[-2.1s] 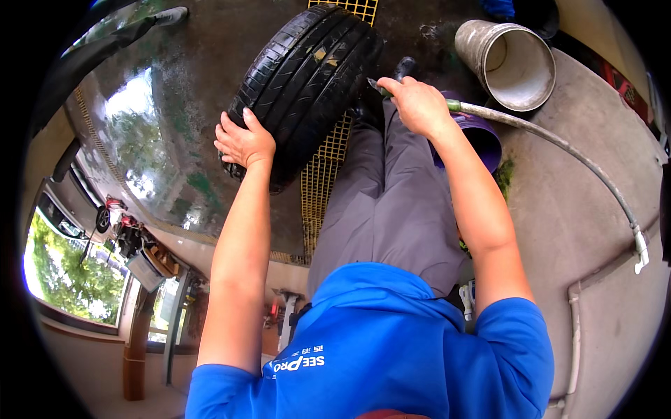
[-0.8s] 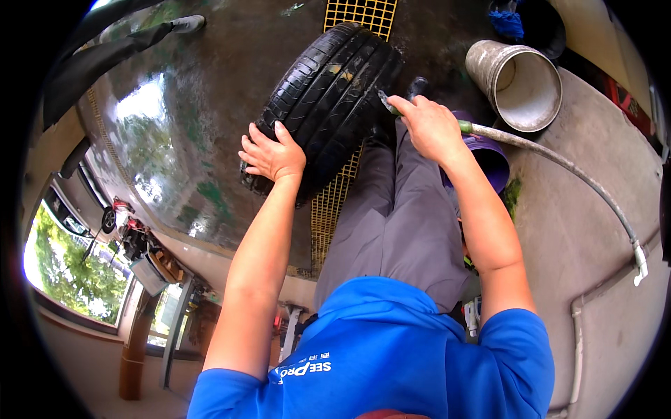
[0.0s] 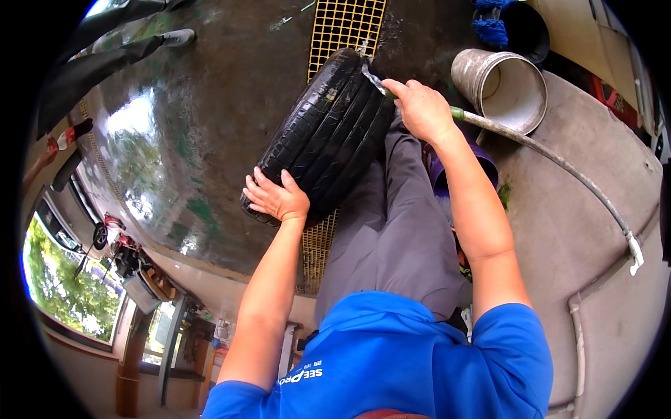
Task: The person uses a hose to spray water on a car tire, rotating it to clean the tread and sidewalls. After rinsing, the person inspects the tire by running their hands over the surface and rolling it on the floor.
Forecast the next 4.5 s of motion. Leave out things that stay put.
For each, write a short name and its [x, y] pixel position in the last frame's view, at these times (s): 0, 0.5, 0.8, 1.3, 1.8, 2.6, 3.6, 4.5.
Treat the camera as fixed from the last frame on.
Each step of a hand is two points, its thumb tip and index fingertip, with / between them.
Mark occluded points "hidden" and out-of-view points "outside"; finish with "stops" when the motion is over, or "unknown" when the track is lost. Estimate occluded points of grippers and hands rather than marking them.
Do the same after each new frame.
black car tire: [323, 136] [309, 145] [313, 158] [329, 161] [364, 85] [340, 38] [344, 42] [342, 48]
hose with green nozzle: [529, 142] [550, 145] [550, 145] [550, 145] [550, 145] [550, 145] [553, 119] [550, 123]
left hand: [284, 170]/[255, 168] [246, 194]/[231, 189] [266, 145]/[272, 155] [289, 142]/[298, 155] [280, 106]/[299, 106] [282, 1]/[268, 11] outside/[272, 9] [281, 19]/[265, 25]
right hand: [399, 101]/[387, 85] [405, 96]/[410, 91] [367, 154]/[346, 155] [376, 154]/[350, 153] [421, 120]/[397, 106] [493, 87]/[497, 86] [472, 44]/[466, 35] [469, 54]/[461, 45]

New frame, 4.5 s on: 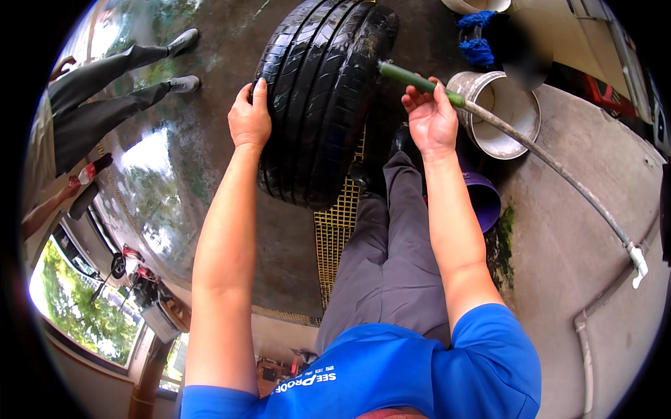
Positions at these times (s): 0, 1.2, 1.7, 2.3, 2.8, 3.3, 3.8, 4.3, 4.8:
black car tire: [323, 101] [346, 92] [356, 96] [341, 107] [329, 124] [335, 129] [338, 132] [343, 127] [324, 129]
hose with green nozzle: [529, 145] [495, 174] [510, 159] [508, 141] [503, 151] [509, 148] [503, 151] [503, 153] [522, 153]
left hand: [262, 81]/[252, 85] [316, 85]/[290, 87] [336, 99]/[307, 92] [315, 118]/[288, 109] [322, 140]/[295, 127] [325, 162]/[296, 145] [327, 181]/[297, 163] [309, 184]/[283, 166] [265, 186]/[253, 168]
right hand: [442, 87]/[432, 80] [405, 170]/[389, 156] [408, 135]/[399, 123] [399, 86]/[394, 73] [401, 112]/[391, 98] [404, 81]/[389, 75] [398, 102]/[387, 95] [381, 109]/[373, 103] [418, 99]/[409, 94]

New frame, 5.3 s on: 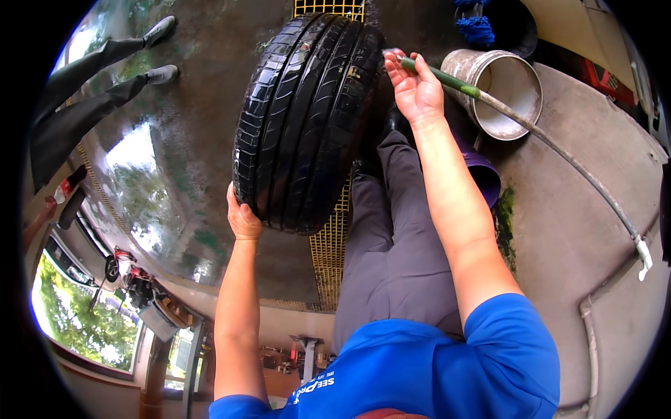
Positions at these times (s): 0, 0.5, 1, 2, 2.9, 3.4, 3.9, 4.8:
black car tire: [306, 122] [320, 132] [310, 121] [311, 121] [307, 121] [308, 124] [300, 132] [307, 149]
hose with green nozzle: [529, 127] [529, 130] [534, 132] [528, 146] [527, 138] [531, 140] [522, 137] [507, 143]
left hand: [245, 204]/[234, 179] [266, 126]/[250, 119] [251, 94]/[238, 93] [257, 74]/[241, 77] [251, 83]/[238, 85] [249, 108]/[238, 105] [237, 141]/[229, 133] [265, 185]/[246, 169]
right hand: [419, 56]/[413, 55] [414, 64]/[409, 62] [407, 60]/[403, 58] [394, 125]/[386, 120] [405, 99]/[398, 95] [402, 99]/[397, 95] [400, 99]/[395, 95] [391, 112]/[381, 105]

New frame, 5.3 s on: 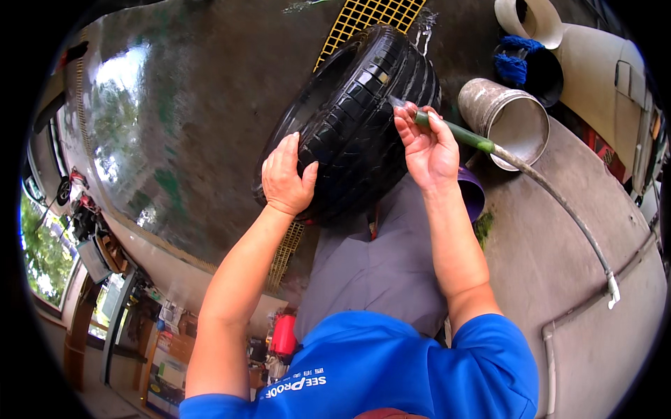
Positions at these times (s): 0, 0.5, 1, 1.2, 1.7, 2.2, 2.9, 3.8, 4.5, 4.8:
black car tire: [348, 126] [352, 139] [354, 137] [353, 135] [344, 130] [336, 132] [324, 139] [350, 104] [425, 49] [431, 43]
hose with green nozzle: [529, 171] [524, 178] [532, 172] [531, 168] [526, 156] [524, 150] [519, 156] [538, 194] [561, 161] [564, 154]
left hand: [315, 163]/[296, 133] [335, 179]/[317, 150] [332, 194]/[312, 166] [332, 201]/[309, 171] [324, 201]/[303, 173] [328, 200]/[307, 174] [342, 187]/[319, 156] [450, 60]/[426, 37] [387, 31]/[372, 14] [388, 18]/[378, 7]
right hand: [433, 117]/[427, 109] [426, 130]/[421, 122] [431, 112]/[424, 106] [431, 109]/[427, 103] [445, 99]/[440, 92] [452, 94]/[445, 86] [458, 96]/[446, 88] [482, 100]/[461, 82] [486, 79]/[476, 65] [492, 65]/[480, 53]

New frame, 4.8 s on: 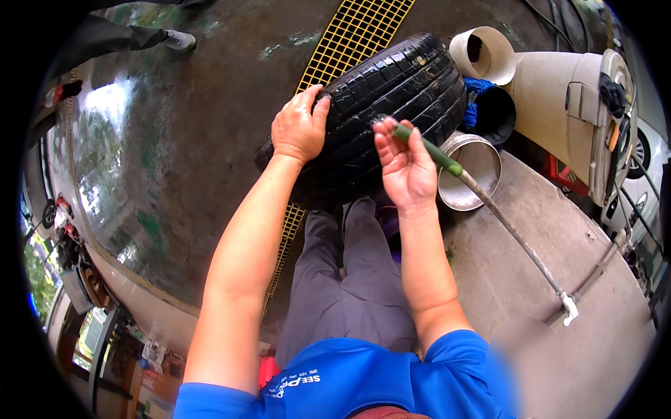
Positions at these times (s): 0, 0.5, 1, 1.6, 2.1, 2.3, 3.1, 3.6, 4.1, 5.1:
black car tire: [365, 117] [377, 109] [390, 91] [397, 86] [398, 83] [399, 82] [416, 75] [431, 80] [447, 59] [441, 58]
hose with green nozzle: [488, 201] [506, 212] [511, 216] [510, 203] [513, 203] [510, 199] [521, 195] [526, 195] [520, 192] [522, 176]
left hand: [326, 100]/[320, 87] [338, 70]/[335, 66] [347, 39]/[338, 40] [360, 22]/[347, 24] [368, 13]/[351, 18] [369, 10]/[353, 15] [355, 58]/[347, 43] [384, 98]/[357, 81] [406, 69]/[374, 55] [397, 71]/[368, 58]
right hand: [417, 131]/[405, 123] [468, 134]/[451, 122] [471, 135]/[460, 124] [446, 142]/[435, 133] [461, 136]/[451, 128] [455, 139]/[446, 129] [501, 101]/[490, 91] [520, 97]/[511, 86] [471, 94]/[456, 83] [481, 75]/[466, 64]

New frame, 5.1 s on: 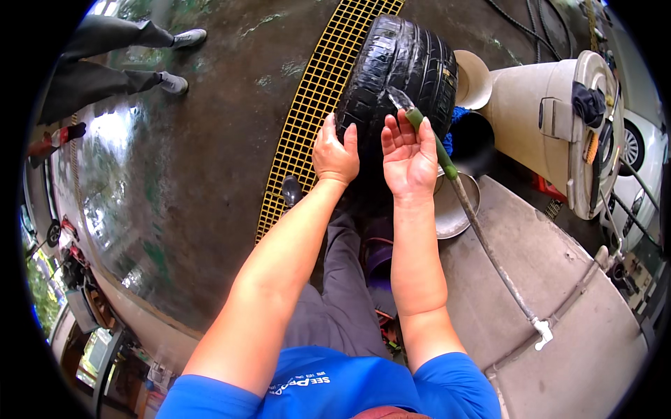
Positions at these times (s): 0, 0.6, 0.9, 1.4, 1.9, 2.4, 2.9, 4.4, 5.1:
black car tire: [396, 105] [390, 112] [389, 109] [389, 103] [392, 89] [416, 67] [411, 65] [397, 50] [387, 66]
hose with green nozzle: [472, 217] [479, 230] [481, 235] [483, 237] [485, 233] [492, 225] [503, 207] [494, 192] [500, 199]
left hand: [353, 125]/[329, 114] [346, 117]/[326, 107] [345, 108]/[326, 100] [350, 78]/[329, 76] [365, 37]/[342, 43] [412, 7]/outside [442, 11]/[452, 5] outside [290, 52]/[273, 49]
right hand: [427, 122]/[412, 114] [459, 156]/[444, 144] [460, 161]/[447, 150] [446, 167]/[436, 155] [445, 160]/[440, 149] [454, 148]/[450, 137] [485, 135]/[477, 120] [466, 114]/[458, 102] [488, 110]/[482, 103]

